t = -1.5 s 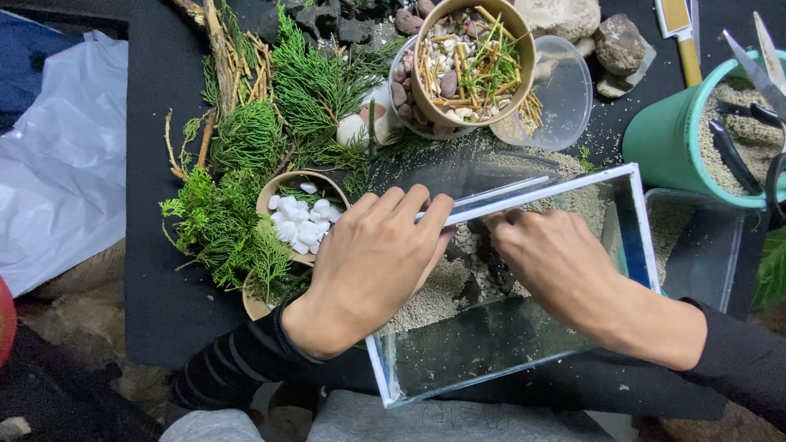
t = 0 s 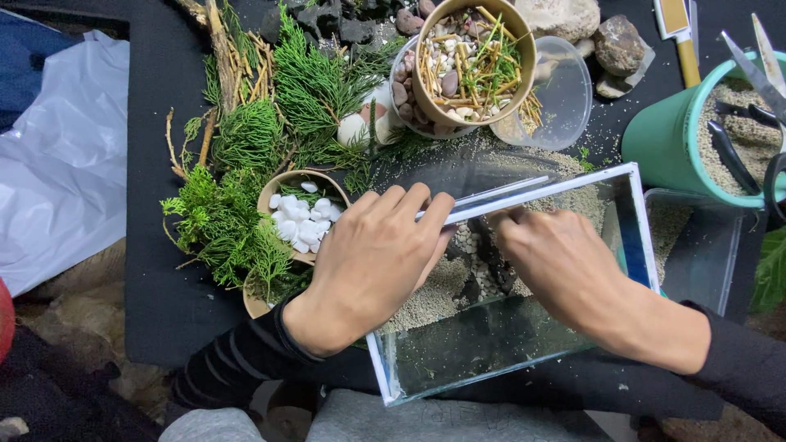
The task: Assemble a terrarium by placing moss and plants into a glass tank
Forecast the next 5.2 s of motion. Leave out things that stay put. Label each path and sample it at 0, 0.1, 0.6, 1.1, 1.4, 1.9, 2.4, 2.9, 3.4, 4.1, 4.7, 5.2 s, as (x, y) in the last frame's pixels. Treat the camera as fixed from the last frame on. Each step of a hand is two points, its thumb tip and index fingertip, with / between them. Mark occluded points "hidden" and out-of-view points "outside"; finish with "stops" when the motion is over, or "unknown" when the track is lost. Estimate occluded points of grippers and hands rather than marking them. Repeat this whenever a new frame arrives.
metal tweezers: hidden hidden (572, 92) (485, 57) (483, 60) (482, 59) (489, 65) (517, 58) (539, 259) hidden hidden hidden
right hand: (533, 232)/(524, 242) (557, 244)/(511, 224) (569, 106)/(556, 80) (502, 71)/(489, 40) (497, 68)/(488, 44) (494, 62)/(484, 48) (503, 78)/(496, 69) (511, 63)/(494, 50) (558, 280)/(540, 249) (502, 236)/(491, 223) (511, 242)/(487, 222) (512, 241)/(497, 233)

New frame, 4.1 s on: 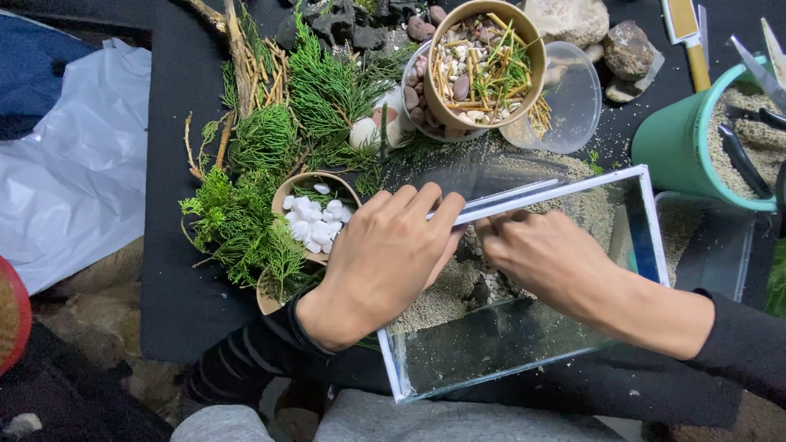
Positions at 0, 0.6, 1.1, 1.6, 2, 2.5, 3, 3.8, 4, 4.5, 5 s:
right hand: (512, 239)/(500, 226) (521, 245)/(497, 226) (521, 244)/(507, 237) (523, 241)/(507, 238) (529, 235)/(529, 239) (526, 240)/(523, 241) (522, 239)/(521, 242) (552, 245)/(535, 238) (545, 248)/(512, 239) (540, 240)/(522, 245) (532, 247)/(517, 241)

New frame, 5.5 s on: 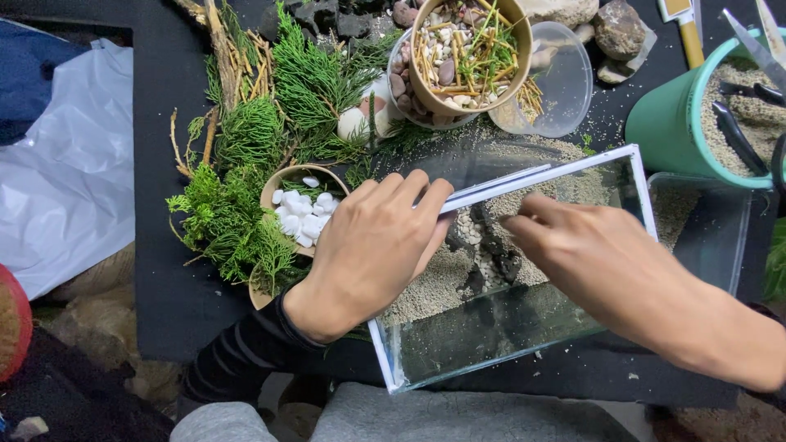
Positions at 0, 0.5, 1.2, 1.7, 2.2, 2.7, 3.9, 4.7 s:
metal tweezers: (504, 227) (664, 288) (628, 169) (504, 28) (490, 43) (486, 36) (532, 45) hidden
right hand: (566, 240)/(527, 234) (667, 305)/(673, 268) (615, 176)/(602, 131) (494, 42)/(488, 11) (493, 50)/(491, 30) (497, 38)/(492, 26) (508, 44)/(509, 40) (544, 233)/(529, 237)

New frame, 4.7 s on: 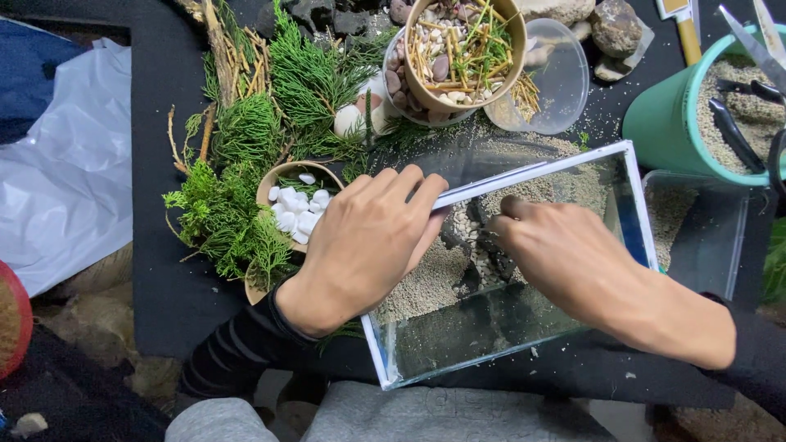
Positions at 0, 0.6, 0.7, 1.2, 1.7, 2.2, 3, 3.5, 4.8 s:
right hand: (537, 235)/(521, 239) (527, 235)/(509, 237) (533, 233)/(511, 237) (524, 234)/(509, 239) (524, 235)/(511, 243) (517, 230)/(508, 234) (519, 230)/(514, 238) (525, 224)/(512, 227) (482, 47)/(489, 39)

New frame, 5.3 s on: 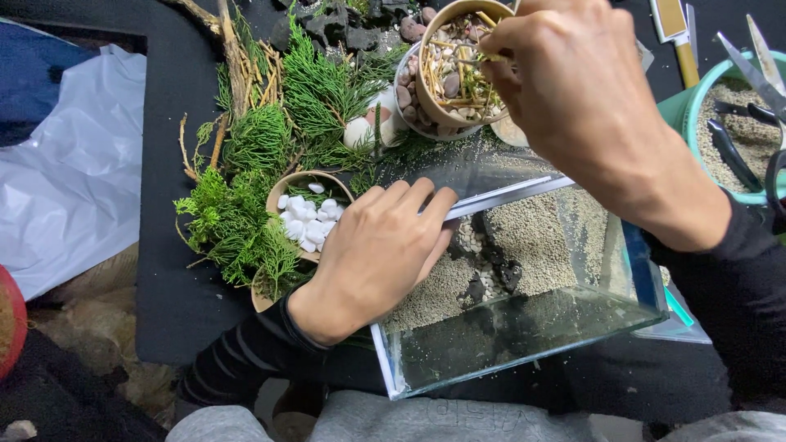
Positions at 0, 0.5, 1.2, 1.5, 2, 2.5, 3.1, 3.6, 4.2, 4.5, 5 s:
metal tweezers: (489, 60) (599, 246) hidden hidden hidden hidden hidden hidden hidden hidden hidden
right hand: (496, 63)/(490, 54) (583, 253)/(557, 224) (540, 234)/(508, 215) (541, 233)/(500, 211) (531, 237)/(498, 212) (522, 242)/(497, 220) (522, 236)/(498, 218) (522, 241)/(501, 225) (523, 241)/(501, 225) (519, 235)/(494, 212) (526, 232)/(511, 236)

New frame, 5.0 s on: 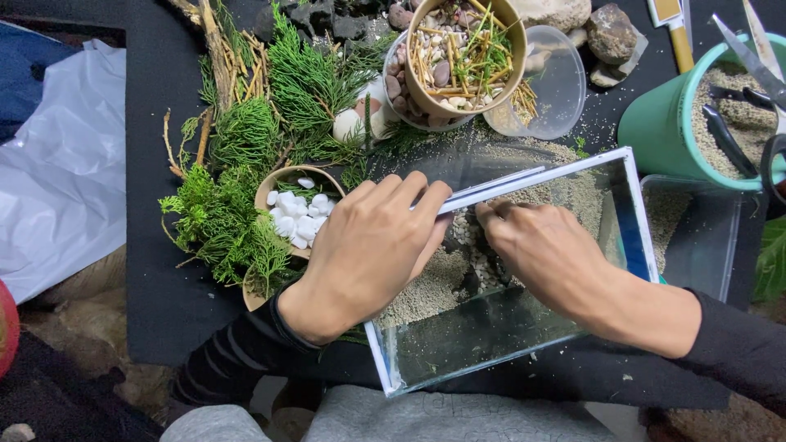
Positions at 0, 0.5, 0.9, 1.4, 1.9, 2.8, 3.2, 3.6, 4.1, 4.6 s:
metal tweezers: hidden hidden hidden hidden (572, 259) (629, 176) (529, 54) (483, 31) (488, 46) (481, 45)
right hand: (521, 223)/(507, 228) (526, 221)/(495, 209) (521, 218)/(498, 206) (535, 215)/(501, 205) (585, 279)/(554, 246) (615, 187)/(600, 147) (523, 49)/(509, 36) (494, 27)/(472, 14) (495, 45)/(506, 49) (489, 54)/(489, 44)

